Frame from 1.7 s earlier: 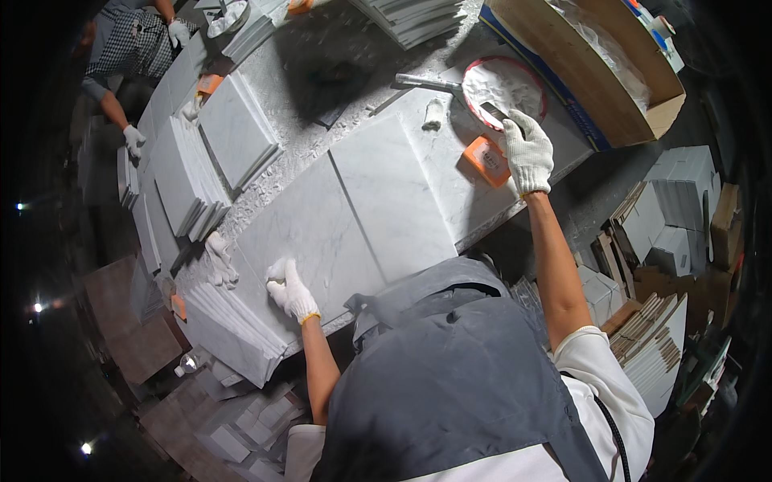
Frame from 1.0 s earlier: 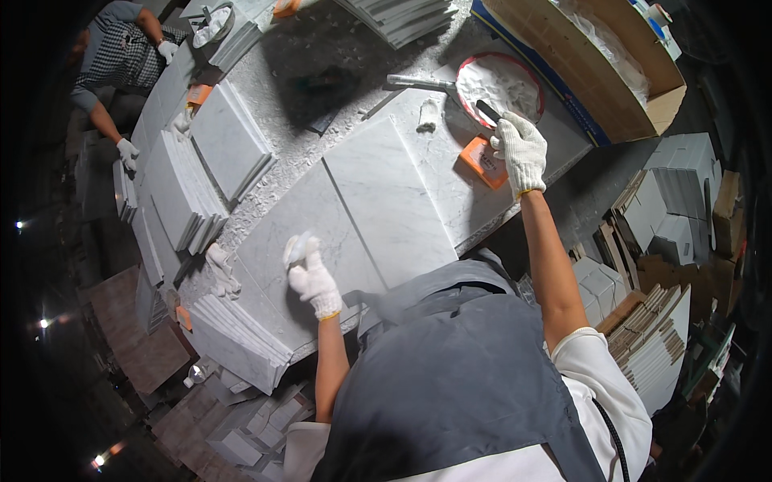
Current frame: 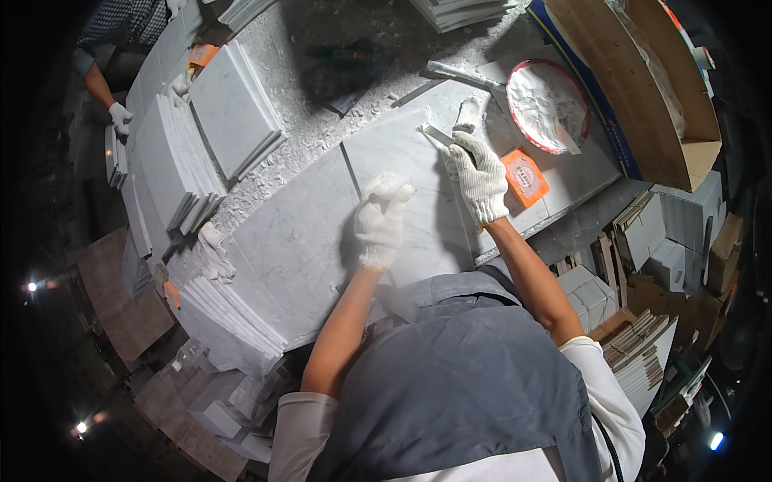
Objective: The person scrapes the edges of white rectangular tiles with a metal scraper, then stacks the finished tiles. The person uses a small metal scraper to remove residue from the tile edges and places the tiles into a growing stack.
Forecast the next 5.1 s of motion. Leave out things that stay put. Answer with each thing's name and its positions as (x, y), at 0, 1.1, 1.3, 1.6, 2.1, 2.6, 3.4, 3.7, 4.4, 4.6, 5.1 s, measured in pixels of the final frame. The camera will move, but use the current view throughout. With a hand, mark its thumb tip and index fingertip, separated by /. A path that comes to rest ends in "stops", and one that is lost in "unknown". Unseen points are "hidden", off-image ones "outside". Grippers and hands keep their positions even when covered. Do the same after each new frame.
small metal scraper blade: (439, 136) (445, 140) (446, 140) (438, 140) (429, 133) (432, 142) (469, 158) (538, 123) (527, 122) (520, 123) (447, 141)
left hand: (387, 198)/(390, 179) (399, 192)/(386, 171) (388, 194)/(383, 175) (391, 197)/(379, 173) (382, 191)/(383, 171) (388, 194)/(391, 177) (396, 178)/(371, 162) stops
right hand: (453, 147)/(456, 135) (458, 157)/(452, 156) (470, 147)/(461, 139) (446, 154)/(450, 133) (438, 151)/(431, 132) (444, 163)/(438, 152) (475, 187)/(469, 162) (537, 143)/(545, 118) (531, 135)/(534, 118) (523, 138)/(525, 120) (455, 158)/(458, 138)

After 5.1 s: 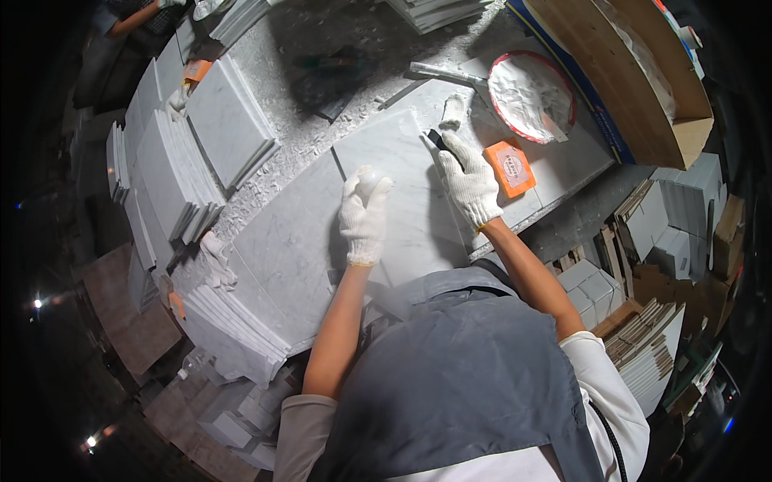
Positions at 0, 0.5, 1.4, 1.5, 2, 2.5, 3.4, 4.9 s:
small translucent glue bottle: (367, 182) (366, 183) (366, 181) (366, 181) (386, 156) (391, 150) (394, 147) (381, 147)
left hand: (389, 182)/(364, 168) (388, 181)/(365, 172) (386, 179)/(362, 170) (386, 179)/(362, 170) (390, 168)/(377, 145) (389, 157)/(378, 150) (386, 155)/(379, 146) (375, 156)/(367, 149)
right hand: (443, 155)/(446, 136) (441, 158)/(441, 138) (434, 157)/(428, 143) (438, 162)/(437, 153) (448, 174)/(450, 153) stops

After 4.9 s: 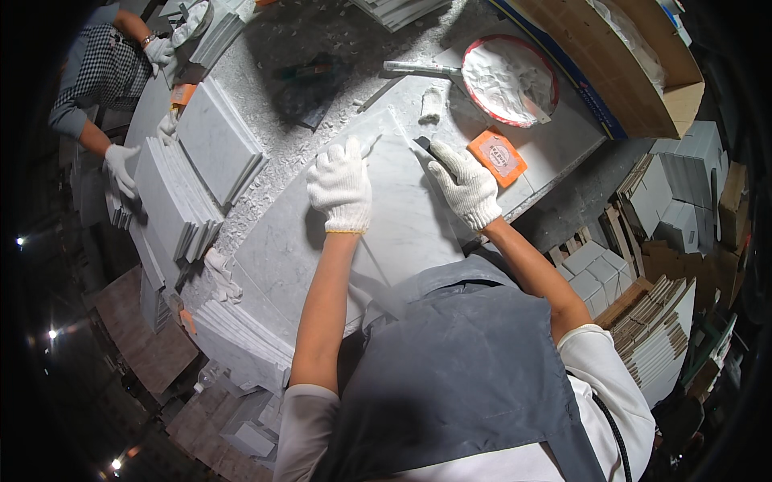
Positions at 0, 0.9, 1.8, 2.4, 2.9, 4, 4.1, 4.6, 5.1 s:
small metal scraper blade: (425, 145) (424, 144) (496, 105) (490, 102) (405, 134) (377, 135) (375, 133) (385, 147) (417, 157)
small translucent glue bottle: (364, 149) (345, 159) (334, 179) (334, 184) (338, 182) (341, 180) (340, 180) (341, 166) (347, 156)
left hand: (361, 159)/(351, 153) (349, 163)/(334, 161) (347, 177)/(322, 168) (349, 184)/(325, 175) (353, 183)/(331, 173) (355, 182)/(332, 172) (355, 182)/(332, 173) (347, 173)/(328, 158) (350, 167)/(335, 152)
right hand: (432, 166)/(434, 144) (437, 165)/(432, 141) (498, 119)/(500, 99) (495, 115)/(498, 97) (416, 147)/(416, 125) (387, 149)/(382, 140) (384, 150)/(378, 132) (404, 168)/(398, 161) (433, 182)/(426, 154)

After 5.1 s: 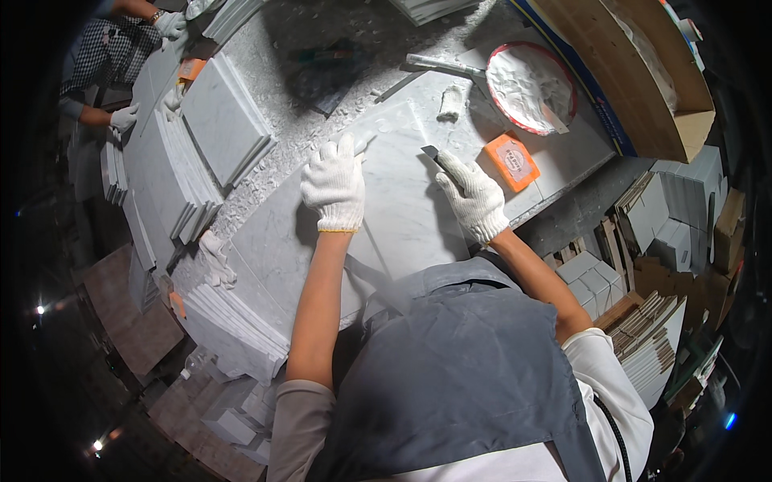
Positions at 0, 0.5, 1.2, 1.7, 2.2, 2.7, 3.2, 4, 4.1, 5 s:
small metal scraper blade: (432, 153) (431, 154) (435, 152) (449, 111) (455, 137) (460, 136) (459, 137) (467, 135) (467, 135) (408, 111)
small translucent glue bottle: (359, 146) (362, 142) (339, 154) (309, 204) (312, 197) stops
left hand: (361, 157)/(347, 140) (359, 157)/(346, 142) (352, 160)/(328, 148) (327, 195)/(304, 190) (410, 225)/(381, 199) (402, 138)/(372, 99) (406, 136)/(377, 99) (416, 173)/(402, 147) (416, 165)/(401, 140) (405, 179)/(383, 154)
right hand: (445, 180)/(441, 151) (442, 179)/(439, 151) (445, 177)/(444, 152) (461, 132)/(457, 103) (456, 162)/(450, 152) (463, 158)/(462, 159) (465, 158)/(462, 158) (470, 148)/(461, 153) (470, 147)/(461, 152) (432, 126)/(425, 108)

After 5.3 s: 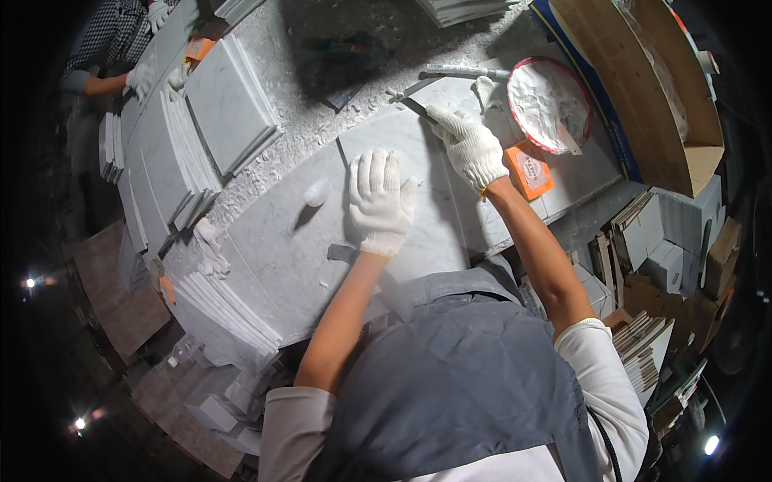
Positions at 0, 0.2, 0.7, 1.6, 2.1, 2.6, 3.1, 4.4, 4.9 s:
small metal scraper blade: (417, 110) (419, 112) (422, 117) (423, 120) (419, 117) (411, 113) (407, 114) (390, 119) (388, 125)
right hand: (439, 129)/(432, 114) (440, 130)/(431, 115) (438, 140)/(431, 121) (438, 148)/(431, 129) (438, 142)/(429, 125) (430, 135)/(423, 118) (429, 133)/(418, 117) (422, 129)/(405, 118) (422, 126)/(402, 117)

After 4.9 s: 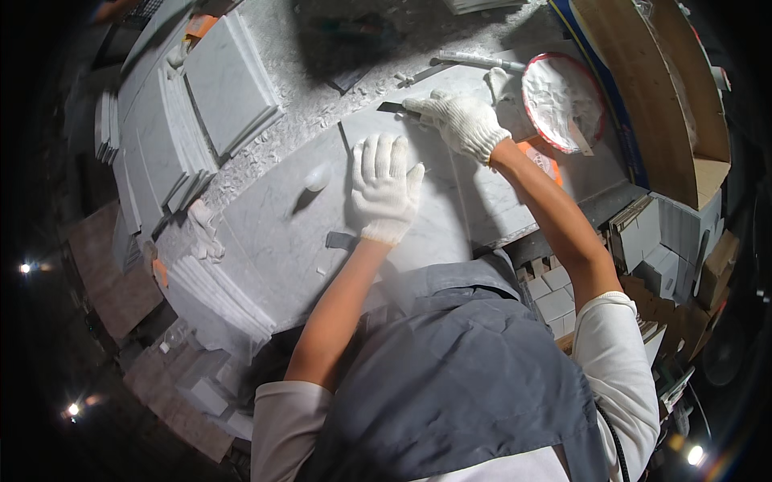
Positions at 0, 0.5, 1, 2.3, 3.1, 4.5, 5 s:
small metal scraper blade: (394, 110) (400, 110) (405, 127) (398, 105) (400, 99) (419, 121) (504, 138)
left hand: (417, 168)/(398, 140) (418, 167)/(400, 138) (419, 168)/(401, 137) (420, 168)/(399, 139) (419, 169)/(401, 139) (427, 185)/(418, 155) (389, 119)/(394, 90)
right hand: (430, 113)/(410, 103) (435, 119)/(412, 105) (434, 126)/(416, 116) (441, 101)/(411, 89) (432, 104)/(412, 89) (453, 129)/(438, 112) (508, 171)/(513, 150)

